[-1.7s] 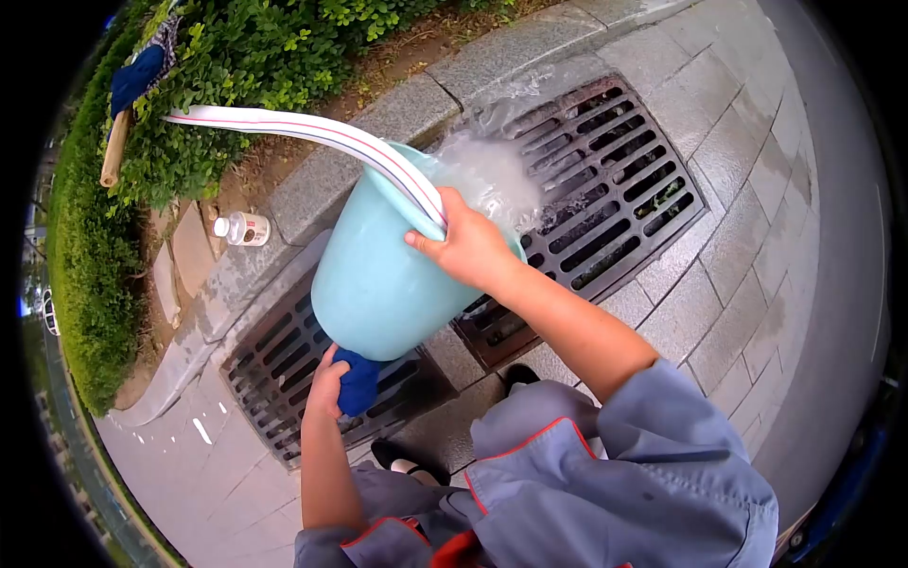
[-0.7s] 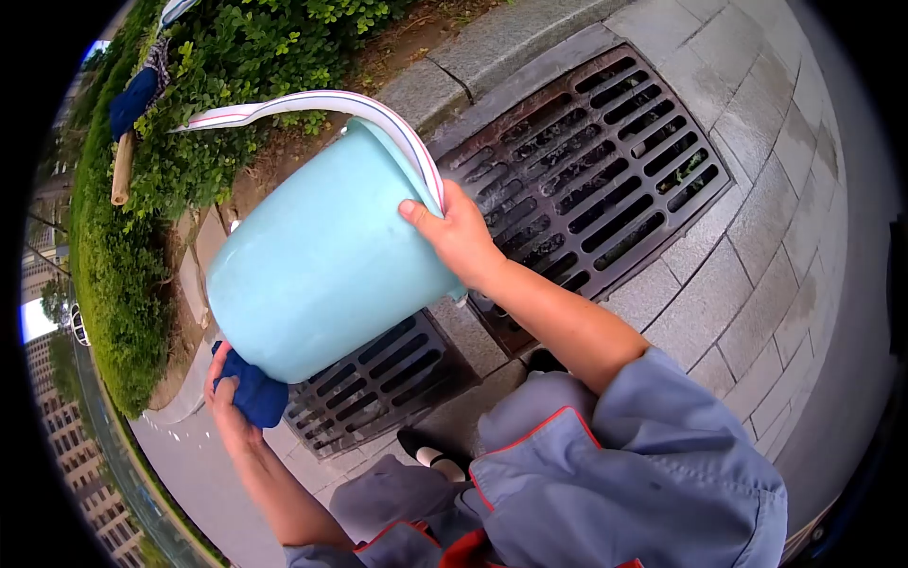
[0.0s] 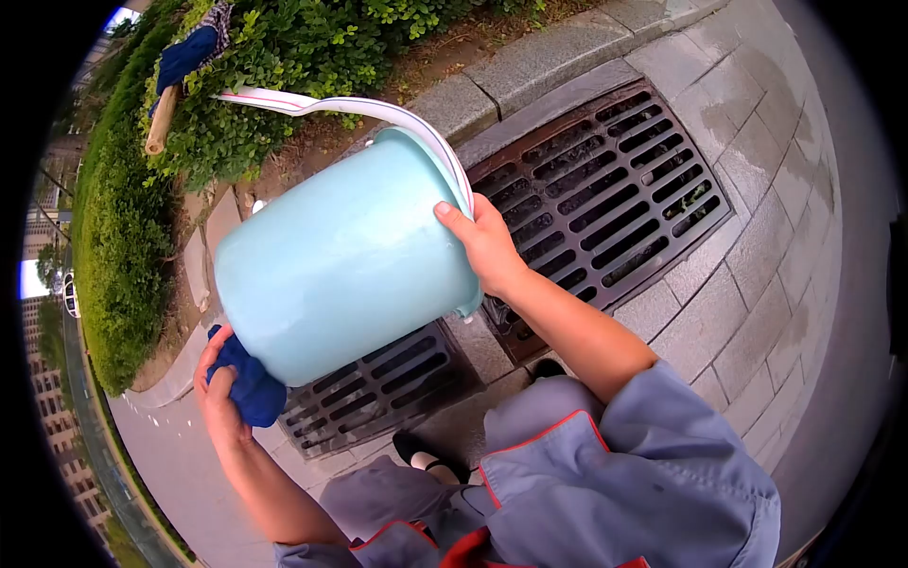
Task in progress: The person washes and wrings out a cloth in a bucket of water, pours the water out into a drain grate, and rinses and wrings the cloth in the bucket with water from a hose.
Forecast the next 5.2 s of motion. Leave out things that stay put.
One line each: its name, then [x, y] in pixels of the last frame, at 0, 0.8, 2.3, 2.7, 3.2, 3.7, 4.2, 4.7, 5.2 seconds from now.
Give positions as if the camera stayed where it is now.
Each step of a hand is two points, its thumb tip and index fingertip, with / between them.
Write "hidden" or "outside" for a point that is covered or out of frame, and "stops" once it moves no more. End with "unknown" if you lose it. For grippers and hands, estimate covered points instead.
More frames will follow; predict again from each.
light teal plastic bucket: [348, 258] [385, 265] [358, 303] stops
dark blue cloth: [250, 383] [259, 376] [221, 346] [212, 321] [247, 352] [254, 354] [263, 351] [293, 321] [239, 366]
white flat hose with red stripes: [366, 108] [286, 247] [187, 334] stops
left hand: [231, 374]/[231, 327] [229, 373]/[233, 340] [235, 337]/[262, 325] [251, 330]/[279, 315] [223, 350]/[241, 329] [229, 361]/[259, 337] [261, 364]/[280, 352] [294, 336]/[298, 335] [235, 366]/[249, 359]
right hand: [441, 204]/[440, 204] [360, 355]/[372, 311] [173, 357]/[174, 340] [159, 345]/[157, 325] [223, 332]/[226, 309] [234, 341]/[243, 322] [245, 331]/[248, 328] [277, 307]/[280, 290] [202, 341]/[212, 328]

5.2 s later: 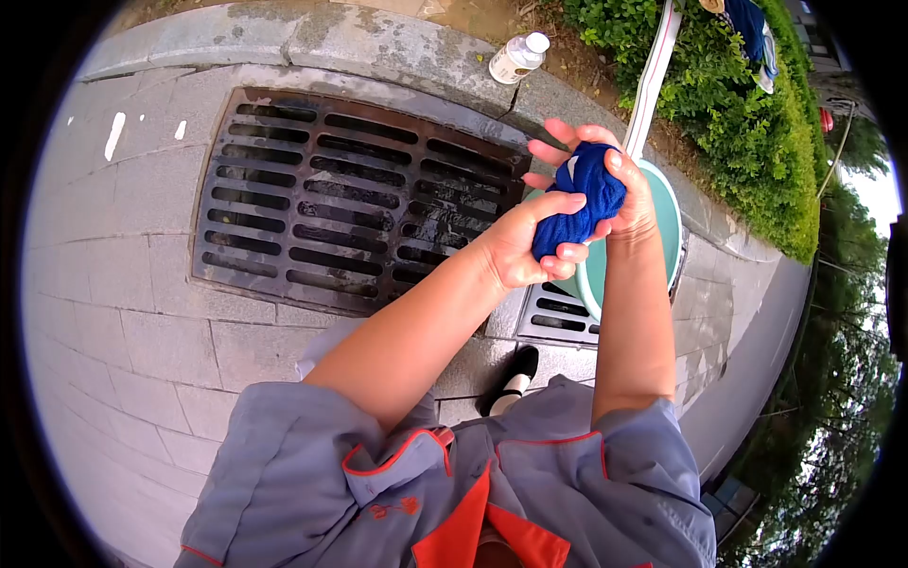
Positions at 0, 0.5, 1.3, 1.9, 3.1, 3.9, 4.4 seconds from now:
dark blue cloth: [579, 199] [557, 191] [504, 140] [609, 190] [569, 242] [531, 227] [612, 261]
white flat hose with red stripes: [645, 102] [645, 102] [645, 102] [678, 150] [625, 196] [628, 184] [580, 181]
left hand: [577, 195]/[604, 216] [582, 222]/[567, 219] [534, 152]/[523, 144] [618, 225]/[602, 181] [581, 226]/[578, 226] [596, 263]/[596, 262] [565, 213]/[593, 219]
right hand: [624, 146]/[578, 116] [547, 148]/[539, 154] [576, 243]/[616, 221] [576, 261]/[582, 237] [606, 255]/[602, 228] [541, 233]/[544, 216] [640, 290]/[638, 267]

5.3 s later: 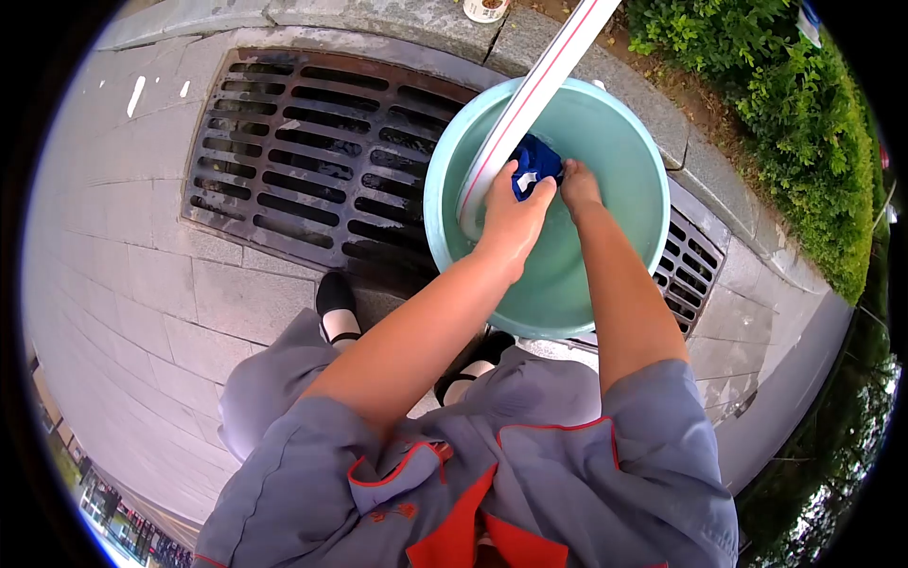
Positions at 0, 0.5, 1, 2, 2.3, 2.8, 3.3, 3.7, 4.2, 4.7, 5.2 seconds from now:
dark blue cloth: [535, 165] [541, 185] [578, 218] [597, 174] [589, 205] [534, 216] [608, 219] [586, 226] [564, 221] [533, 208] [621, 220]
left hand: [546, 179]/[514, 167] [526, 201]/[513, 203] [548, 157]/[596, 190] [568, 111]/[625, 125] [573, 143]/[536, 143] [537, 192]/[534, 185] [534, 151]/[529, 161] [554, 155]/[584, 181] [558, 174]/[566, 198] [536, 189]/[510, 179] [515, 150]/[552, 155]
right hand: [562, 164]/[565, 161] [542, 179]/[557, 170] [533, 276]/[565, 236] [553, 236]/[579, 187] [619, 205]/[650, 167] [532, 242]/[529, 230] [664, 241]/[653, 210] [587, 253]/[600, 222] [571, 176]/[572, 191] [542, 209]/[534, 206] [684, 283]/[696, 229]

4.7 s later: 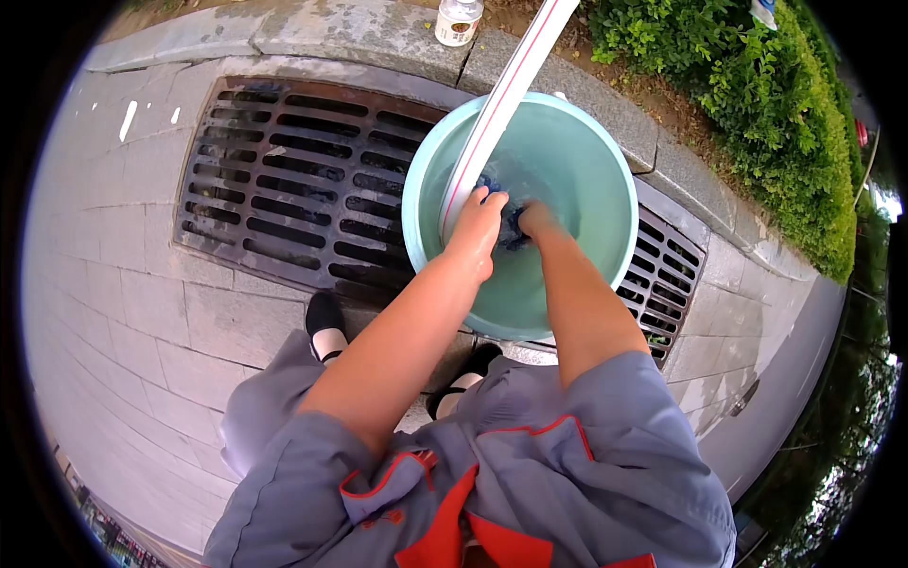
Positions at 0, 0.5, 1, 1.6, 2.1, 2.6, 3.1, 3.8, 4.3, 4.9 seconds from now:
dark blue cloth: [508, 217] [586, 215] [545, 218] [498, 198] [586, 234] [539, 237] [522, 205] [601, 240] [548, 222] [512, 179]
left hand: [506, 196]/[483, 190] [485, 162]/[520, 164] [531, 182]/[553, 197] [507, 192]/[482, 199] [480, 174]/[499, 178] [530, 189]/[557, 216] [516, 169]/[503, 161] [492, 162]/[509, 171] [533, 189]/[548, 199] [511, 179]/[482, 179]
right hand: [518, 219]/[511, 218] [648, 262]/[653, 210] [530, 212]/[544, 215] [511, 242]/[515, 231] [642, 273]/[640, 239] [512, 241]/[529, 240] [539, 188]/[556, 193] [674, 267]/[667, 234] [526, 225]/[533, 222] [514, 203]/[534, 197]

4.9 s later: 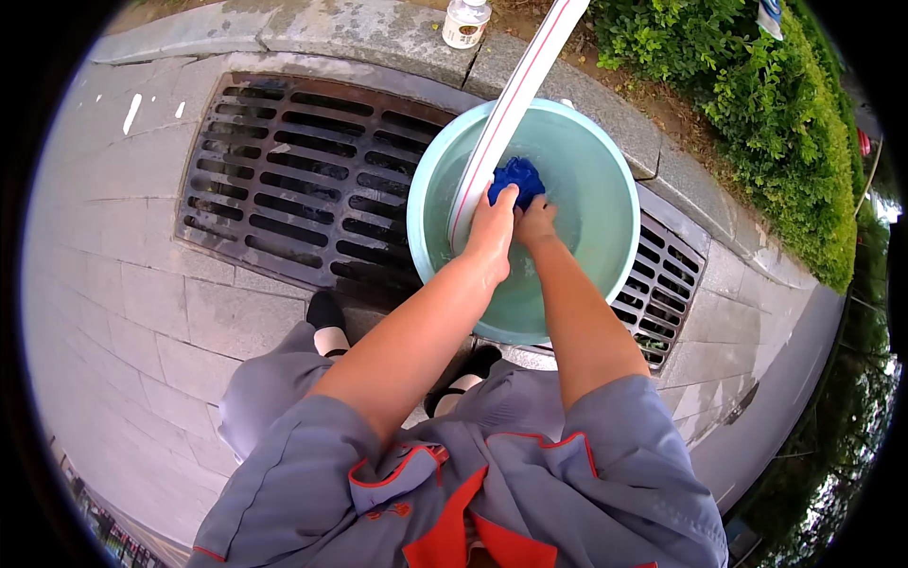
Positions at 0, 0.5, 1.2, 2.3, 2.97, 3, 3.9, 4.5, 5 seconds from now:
dark blue cloth: [516, 183] [545, 220] [534, 216] [577, 251] [531, 240] [532, 233] [527, 238] [513, 234] [541, 215]
left hand: [515, 184]/[487, 182] [496, 190]/[502, 191] [517, 184]/[538, 198] [500, 162]/[530, 158] [520, 189]/[533, 204] [519, 188]/[531, 203] [515, 171]/[548, 191] [503, 185]/[526, 195] [528, 172]/[531, 179]
right hand: [517, 207]/[537, 201] [573, 200]/[561, 198] [511, 207]/[524, 209] [651, 250]/[634, 228] [540, 186]/[535, 200] [545, 179]/[536, 196] [503, 288]/[506, 260] [520, 193]/[524, 201] [573, 178]/[575, 184]

